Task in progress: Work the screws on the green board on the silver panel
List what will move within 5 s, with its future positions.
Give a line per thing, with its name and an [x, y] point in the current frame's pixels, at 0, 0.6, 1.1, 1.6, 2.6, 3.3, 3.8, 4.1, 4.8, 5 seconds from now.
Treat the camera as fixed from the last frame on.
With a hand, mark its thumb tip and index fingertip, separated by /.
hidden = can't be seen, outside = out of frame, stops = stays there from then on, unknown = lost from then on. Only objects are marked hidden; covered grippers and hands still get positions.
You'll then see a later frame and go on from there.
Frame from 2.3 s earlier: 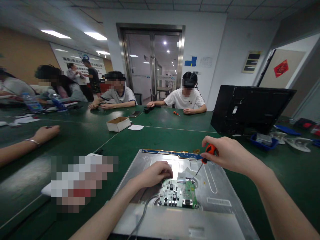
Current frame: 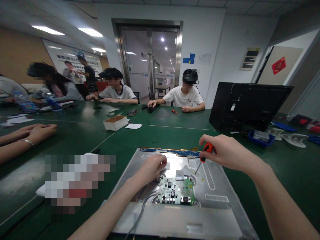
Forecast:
left hand: [163, 165]/[165, 167] [183, 191]/[186, 192] [181, 191]/[187, 192] [185, 193]/[186, 195] [184, 193]/[186, 194] [184, 193]/[186, 194] [182, 193]/[186, 194] [182, 189]/[184, 190] [194, 203]/[194, 206] [195, 203]/[193, 206]

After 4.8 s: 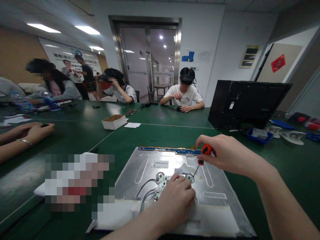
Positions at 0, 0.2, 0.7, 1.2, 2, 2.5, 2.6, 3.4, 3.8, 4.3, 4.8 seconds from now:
orange and black screwdriver: [202, 159] [201, 160] [207, 169] [209, 169] [208, 169] [208, 170] [207, 170] [204, 180] [203, 181] [200, 183] [198, 185]
right hand: [201, 156]/[198, 149] [201, 156]/[197, 149] [206, 167]/[203, 160] [208, 166]/[205, 158] [208, 167]/[204, 159] [207, 167]/[203, 160] [207, 168]/[202, 160] [205, 177]/[198, 170] [204, 179]/[196, 172] [204, 184]/[201, 182] [202, 185]/[198, 183]

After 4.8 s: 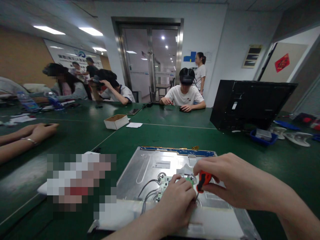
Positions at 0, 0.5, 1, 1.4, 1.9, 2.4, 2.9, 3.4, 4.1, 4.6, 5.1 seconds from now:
left hand: [195, 202]/[194, 203] [196, 202]/[196, 201] [196, 203]/[199, 197] [196, 203]/[198, 199] [196, 203]/[197, 201] [196, 203]/[197, 200] [195, 204]/[197, 201] [196, 202]/[197, 200] [195, 203]/[196, 202] [195, 203]/[197, 200] [195, 203]/[197, 200]

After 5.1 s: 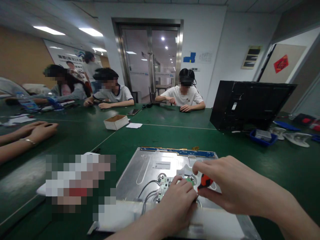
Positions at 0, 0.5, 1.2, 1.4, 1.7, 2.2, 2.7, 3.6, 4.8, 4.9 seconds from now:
right hand: [204, 189]/[200, 184] [205, 190]/[201, 184] [203, 185]/[201, 182] [207, 188]/[202, 186] [204, 184]/[203, 183] [207, 185]/[203, 182] [207, 186]/[202, 184] [205, 182]/[200, 179] [200, 185]/[203, 183] [201, 183]/[204, 183]

